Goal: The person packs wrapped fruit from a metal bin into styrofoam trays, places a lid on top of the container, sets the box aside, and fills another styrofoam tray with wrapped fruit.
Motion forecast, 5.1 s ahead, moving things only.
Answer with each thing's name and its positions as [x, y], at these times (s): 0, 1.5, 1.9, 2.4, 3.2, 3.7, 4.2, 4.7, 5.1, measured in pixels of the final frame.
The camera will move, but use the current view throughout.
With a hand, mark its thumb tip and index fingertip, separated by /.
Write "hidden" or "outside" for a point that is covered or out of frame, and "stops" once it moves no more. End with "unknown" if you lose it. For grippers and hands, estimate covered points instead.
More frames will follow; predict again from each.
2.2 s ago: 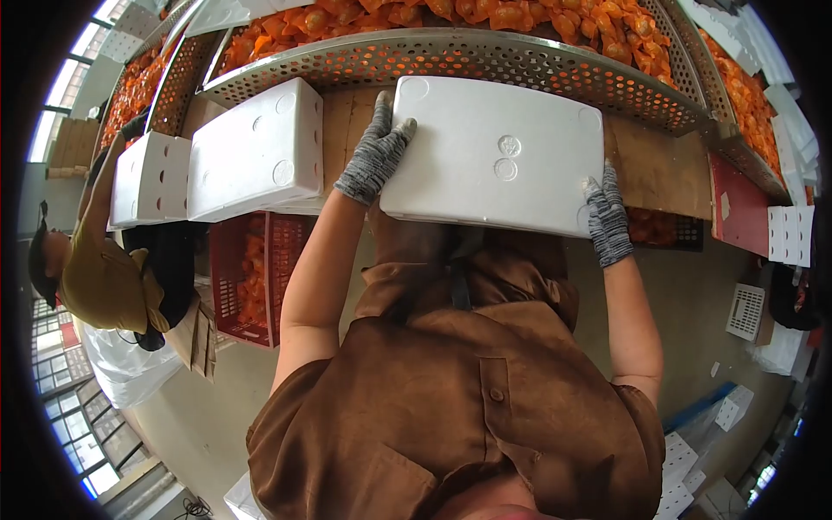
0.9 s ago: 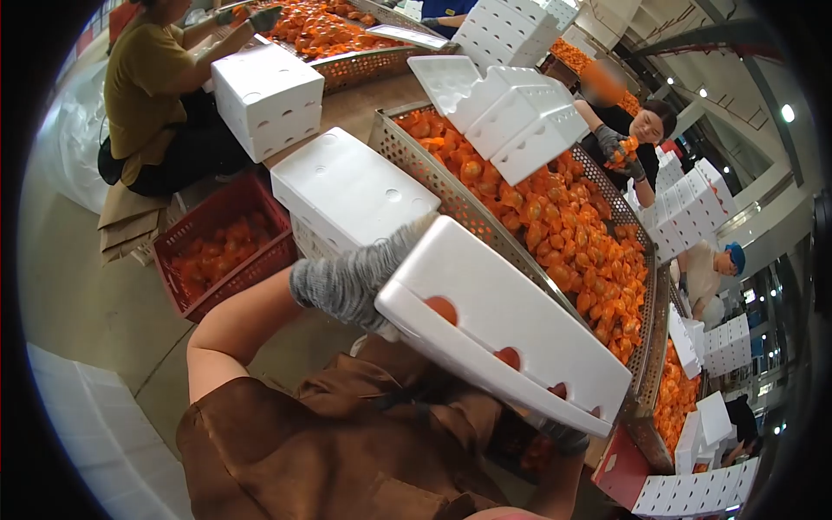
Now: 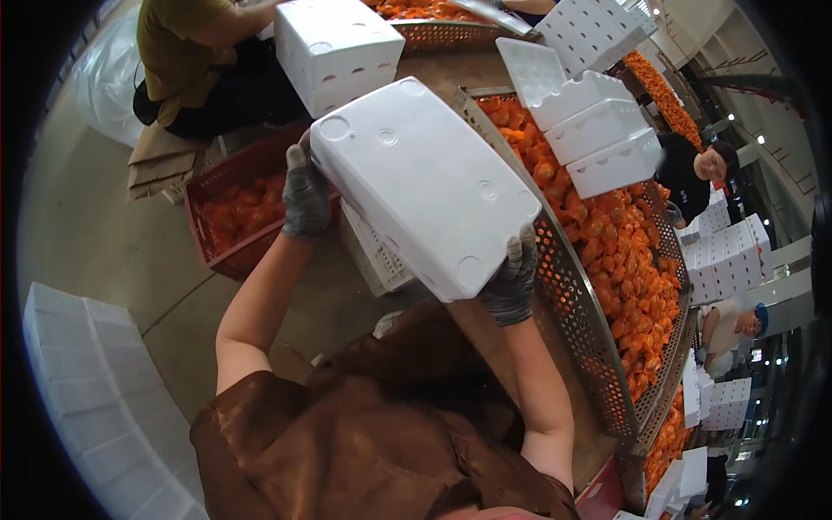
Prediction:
white lidded styrofoam box: [424, 186] [447, 158] stops
white styrofoam tray with twelve compartments: [615, 162] [634, 167] [699, 256] [542, 395] [520, 378] stops
orange-wrapped fruit: hidden hidden hidden hidden hidden [633, 282] [615, 297] [571, 316] [553, 340]
orange-wrapped fruit: hidden hidden hidden hidden hidden [643, 313] [610, 367] [572, 348] [551, 350]
left hand: [291, 146]/[317, 131] [304, 230]/[307, 218] [336, 263]/[354, 251] [488, 311]/[497, 296] [630, 300]/[641, 287] [629, 303]/[632, 287] [607, 304]/[608, 289] [560, 326]/[566, 309] [546, 333]/[556, 334]
right hand: [480, 255]/[511, 238] [616, 161]/[633, 148] [683, 267]/[700, 263] [603, 428]/[613, 412] [638, 325]/[653, 318] [639, 317]/[644, 311] [617, 371]/[620, 356] [565, 359]/[579, 346] [548, 364]/[560, 356]

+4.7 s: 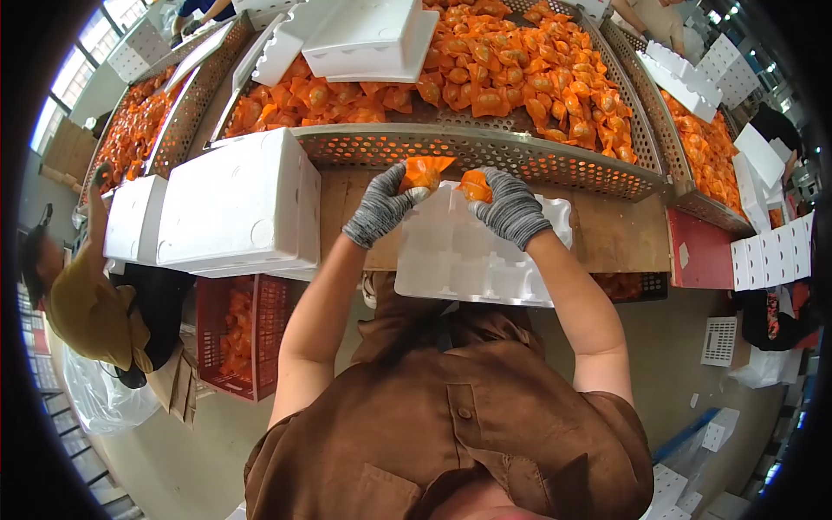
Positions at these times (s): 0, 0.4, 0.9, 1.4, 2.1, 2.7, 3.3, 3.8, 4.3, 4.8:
orange-wrapped fruit: [424, 173] [444, 203] [446, 206] [444, 207] [442, 197] stops
orange-wrapped fruit: [476, 186] [469, 203] [471, 208] [467, 208] [478, 205] stops
orange-wrapped fruit: hidden hidden hidden hidden [474, 66] [496, 68] [535, 203] [527, 212] [524, 217] [517, 218]
orange-wrapped fruit: hidden hidden hidden hidden [533, 101] [554, 86] [572, 203] [549, 216] stops
left hand: [426, 191]/[424, 169] [434, 202]/[448, 192] [446, 198]/[443, 197] [445, 201]/[449, 193] [490, 75]/[482, 56] [501, 66]/[486, 57] [523, 214]/[539, 185] [514, 214]/[528, 200] [522, 223]/[532, 219] [508, 209]/[515, 206]
right hand: [474, 204]/[477, 179] [473, 219]/[481, 200] [469, 216]/[481, 206] [474, 213]/[479, 212] [529, 120]/[534, 92] [547, 82]/[546, 77] [570, 220]/[577, 196] [560, 231]/[561, 214] [559, 224]/[560, 212] [554, 222]/[554, 223]

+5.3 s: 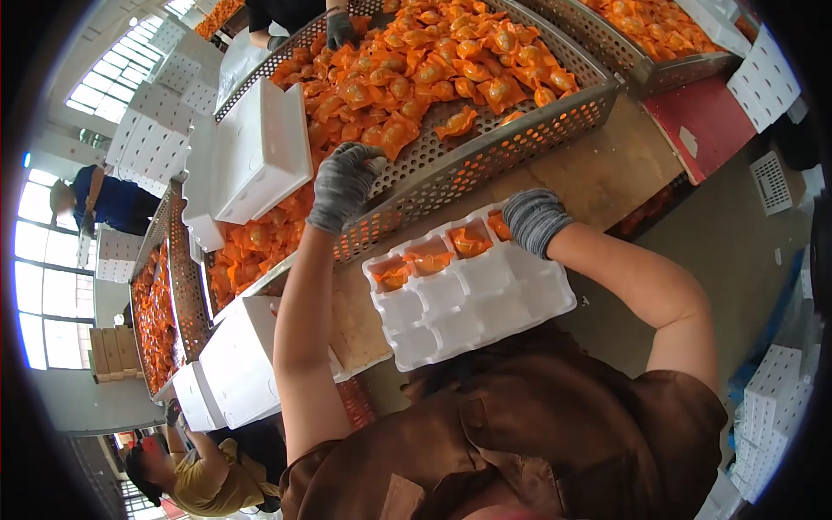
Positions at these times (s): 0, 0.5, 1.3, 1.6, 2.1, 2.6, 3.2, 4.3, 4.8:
orange-wrapped fruit: hidden [395, 140] [392, 111] [352, 230] [410, 306] [408, 309] [411, 309] [400, 307] [400, 307]
orange-wrapped fruit: hidden hidden [433, 106] [465, 155] [434, 278] [429, 293] [431, 295] [443, 293] [443, 293]
left hand: [383, 162]/[380, 151] [400, 141]/[384, 120] [396, 124]/[377, 100] [358, 244]/[340, 209] [402, 319]/[403, 288] [397, 314]/[405, 294] [402, 315]/[409, 298] [297, 223]/[292, 215] [317, 237]/[301, 226]
right hand: [505, 224]/[513, 225] [507, 227]/[517, 219] [439, 116]/[430, 96] [461, 134]/[449, 133] [442, 303]/[438, 274] [428, 300]/[440, 287] [427, 291]/[446, 291] [423, 143]/[419, 124] [473, 152]/[461, 148]

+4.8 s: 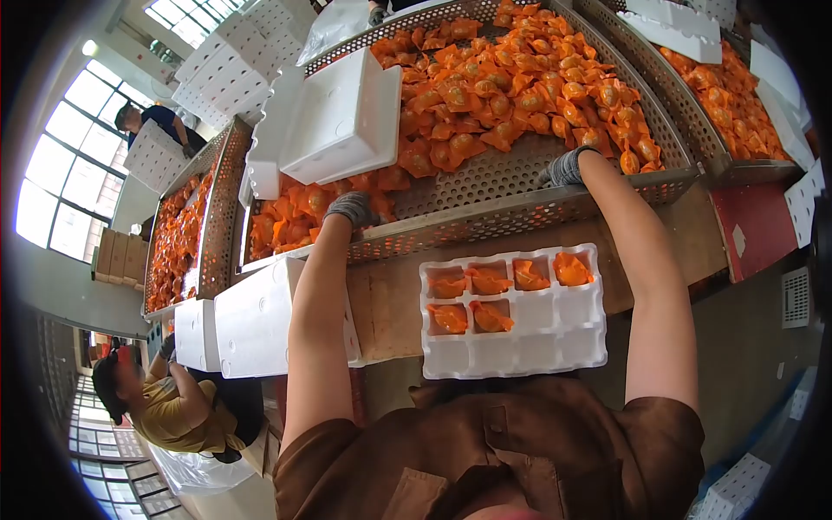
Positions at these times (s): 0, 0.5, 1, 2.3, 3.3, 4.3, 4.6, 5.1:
orange-wrapped fruit: [368, 205] [372, 202] [404, 191] [541, 307] [547, 312] [534, 312] stops
orange-wrapped fruit: hidden [540, 148] [570, 144] [582, 307] [564, 305] [575, 308] stops
orange-wrapped fruit: hidden hidden hidden hidden hidden hidden [463, 118] [472, 133]
orange-wrapped fruit: hidden hidden hidden hidden hidden [529, 147] [523, 122] [595, 266]
left hand: [379, 223]/[365, 206] [382, 224]/[369, 202] [382, 200]/[392, 182] [526, 319]/[544, 295] [549, 322]/[541, 306] [471, 156]/[463, 130] [476, 147]/[475, 132] [460, 140]/[458, 137]
right hand: [555, 193]/[543, 185] [548, 135]/[553, 137] [587, 140]/[589, 131] [580, 322]/[595, 287] [561, 302]/[574, 301] [542, 161]/[540, 147] [532, 141]/[531, 114] [597, 285]/[587, 252]

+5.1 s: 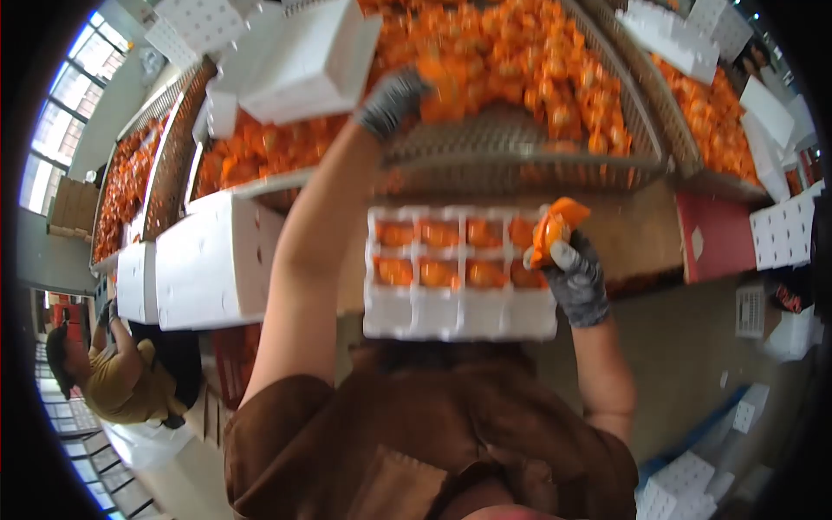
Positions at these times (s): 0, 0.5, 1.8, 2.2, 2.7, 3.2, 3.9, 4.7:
orange-wrapped fruit: [445, 86] [382, 297] [398, 315] [402, 318] [401, 318] [389, 312] stops
orange-wrapped fruit: [555, 231] [444, 318] [431, 312] [432, 313] [430, 312] [438, 313] stops
orange-wrapped fruit: hidden hidden hidden hidden hidden hidden [334, 152] [348, 123]
orange-wrapped fruit: hidden hidden hidden hidden hidden hidden [403, 117] [560, 246]
left hand: [431, 90]/[429, 87] [384, 318]/[386, 274] [392, 323]/[399, 308] [395, 326]/[399, 315] [396, 323]/[409, 309] [266, 206]/[268, 188] [336, 155]/[330, 148] [344, 145]/[347, 117]
right hand: [558, 249]/[550, 215] [439, 343]/[452, 302] [443, 321]/[442, 310] [442, 321]/[443, 308] [435, 326]/[439, 309] [418, 125]/[413, 96] [408, 123]/[406, 84] [544, 263]/[554, 225]

